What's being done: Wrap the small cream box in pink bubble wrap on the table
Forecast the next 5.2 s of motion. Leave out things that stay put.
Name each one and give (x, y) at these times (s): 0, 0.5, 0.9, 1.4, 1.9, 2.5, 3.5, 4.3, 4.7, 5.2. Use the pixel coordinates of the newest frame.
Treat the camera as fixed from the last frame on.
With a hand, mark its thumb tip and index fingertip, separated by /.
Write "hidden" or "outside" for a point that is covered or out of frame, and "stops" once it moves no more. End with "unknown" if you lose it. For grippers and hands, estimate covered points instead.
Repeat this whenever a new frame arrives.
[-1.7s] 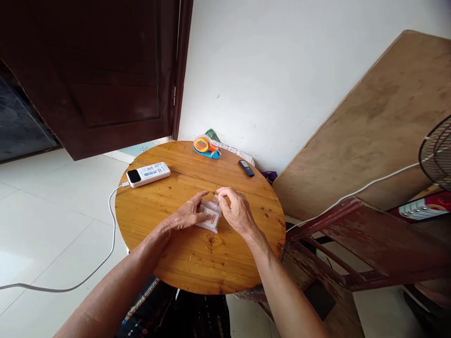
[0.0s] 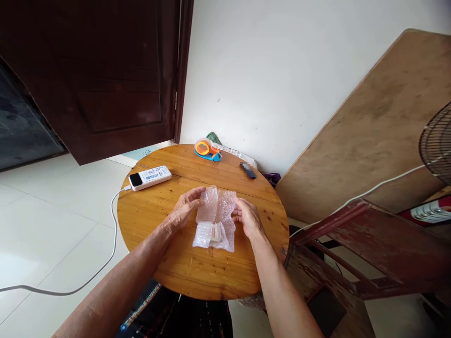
pink bubble wrap sheet: (215, 219) (216, 218) (212, 213) (215, 216) (209, 219) (211, 233) (211, 236) (205, 221) stops
small cream box: (214, 233) (214, 233) (214, 233) (214, 233) (214, 233) (214, 233) (262, 222) stops
left hand: (205, 203)/(208, 190) (213, 207)/(204, 203) (198, 189)/(193, 196) (203, 205)/(204, 193) (213, 258)/(204, 254) (208, 255)/(208, 213) (211, 273)/(212, 223) (217, 279)/(219, 242) (223, 265)/(219, 248) (223, 275)/(224, 248)
right hand: (232, 198)/(232, 204) (223, 198)/(221, 198) (231, 195)/(232, 200) (234, 205)/(235, 194) (235, 227)/(226, 226) (227, 256)/(226, 229) (261, 223)/(264, 208) (219, 214)/(214, 204) (223, 211)/(216, 203) (237, 213)/(230, 204)

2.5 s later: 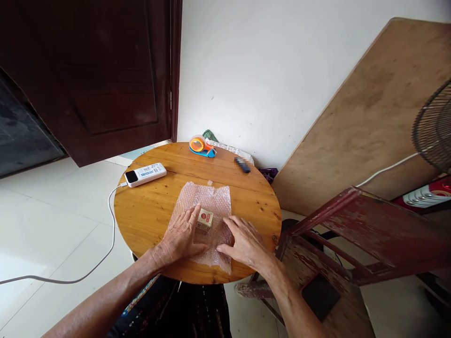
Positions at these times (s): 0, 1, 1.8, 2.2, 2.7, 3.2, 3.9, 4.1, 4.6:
pink bubble wrap sheet: (206, 225) (206, 228) (200, 214) stops
small cream box: (205, 219) (254, 212) (255, 211) (255, 211) (255, 211) (236, 205) (204, 212) stops
left hand: (203, 246)/(202, 206) (206, 262)/(206, 216) (211, 267)/(213, 233) (215, 253)/(212, 238) (217, 263)/(218, 239) (220, 266)/(219, 239) (192, 244)/(192, 239) stops
right hand: (221, 246)/(220, 221) (253, 213)/(256, 199) (213, 207)/(209, 198) (217, 204)/(211, 197) (230, 204)/(223, 197) (232, 212)/(235, 200) (206, 220)/(205, 207) stops

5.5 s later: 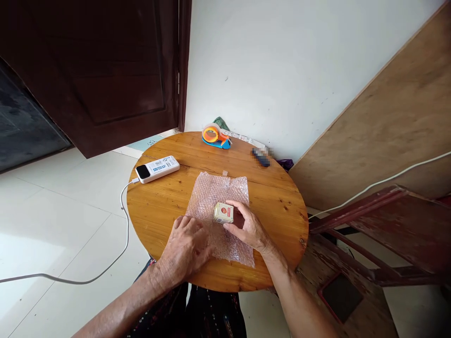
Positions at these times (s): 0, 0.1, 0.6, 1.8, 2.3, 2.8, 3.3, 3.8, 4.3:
pink bubble wrap sheet: (218, 217) (218, 217) (218, 217) (218, 217) (220, 205) (225, 200) (225, 204) stops
left hand: (211, 244)/(208, 241) (207, 235)/(209, 226) (213, 219)/(220, 197) (212, 219)/(219, 200) (217, 248)/(223, 216) (217, 222)/(218, 222) (215, 229)/(219, 229) (223, 209)/(222, 210) (217, 211)/(224, 203)
right hand: (226, 223)/(225, 204) (227, 223)/(225, 204) (227, 222)/(224, 205) (241, 232)/(236, 228) (239, 237)/(235, 244) (242, 208)/(235, 209) (227, 218)/(221, 209) (238, 213)/(241, 214) (234, 210)/(237, 215)

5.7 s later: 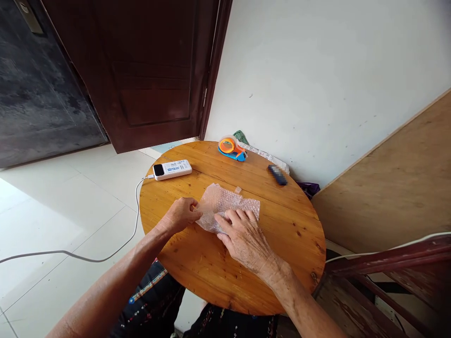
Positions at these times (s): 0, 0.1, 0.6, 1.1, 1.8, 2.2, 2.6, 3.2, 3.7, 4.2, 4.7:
pink bubble wrap sheet: (224, 207) (226, 208) (239, 221) (236, 220) (236, 221) (232, 213) (232, 212) (231, 216) (230, 213) (230, 212) (234, 211)
left hand: (201, 213)/(200, 212) (205, 212)/(205, 213) (224, 234)/(225, 236) (227, 236)/(229, 234) (228, 233)/(228, 235) (230, 234)/(235, 232) (227, 233)/(232, 208) (224, 231)/(232, 215) (223, 231)/(233, 225) (224, 232)/(239, 225) (225, 230)/(233, 220)
right hand: (220, 233)/(218, 224) (220, 233)/(218, 222) (254, 237)/(255, 217) (248, 234)/(261, 219) (248, 229)/(256, 218) (239, 219)/(243, 210) (238, 237)/(235, 209) (240, 216)/(245, 210) (243, 207)/(242, 212) (234, 207)/(241, 210) (236, 207)/(237, 205)

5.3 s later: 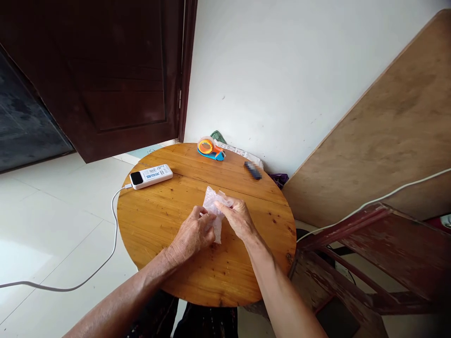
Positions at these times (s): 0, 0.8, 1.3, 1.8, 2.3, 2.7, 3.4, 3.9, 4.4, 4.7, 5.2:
pink bubble wrap sheet: (216, 210) (211, 237) (213, 227) (212, 225) (215, 226) (214, 223) (214, 221) (216, 222) (215, 225) stops
small cream box: hidden hidden (212, 234) (212, 227) (213, 225) (214, 224) hidden hidden hidden (215, 224) (213, 223)
left hand: (209, 229)/(216, 219) (204, 238)/(212, 226) (211, 226)/(208, 224) (212, 224)/(208, 202) (214, 215)/(213, 200) (213, 220)/(213, 201) (214, 218)/(217, 206) (213, 217)/(215, 217) (214, 217)/(215, 217) (215, 218)/(214, 217) (212, 218)/(214, 210)
right hand: (215, 202)/(211, 203) (217, 244)/(207, 227) (217, 220)/(215, 222) (215, 207)/(210, 210) (218, 212)/(210, 212) (218, 211)/(211, 210) (220, 229)/(213, 216) (221, 232)/(212, 223) (218, 226)/(212, 215) (219, 230)/(218, 214) (231, 225)/(225, 221)

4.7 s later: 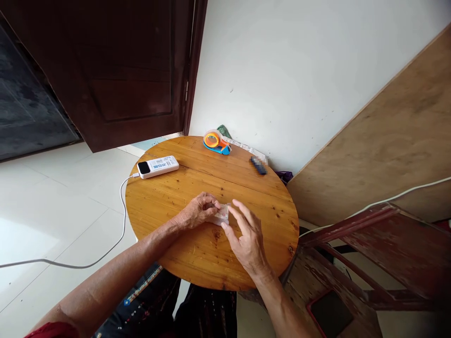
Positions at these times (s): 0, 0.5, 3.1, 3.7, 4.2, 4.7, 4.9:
left hand: (220, 209)/(220, 209) (218, 209)/(219, 202) (219, 211)/(217, 192) stops
right hand: (224, 221)/(224, 206) (236, 216)/(230, 213) (250, 234)/(241, 224) (221, 198)/(218, 204) (220, 220)/(217, 205) (224, 219)/(219, 207) (224, 219)/(219, 209)

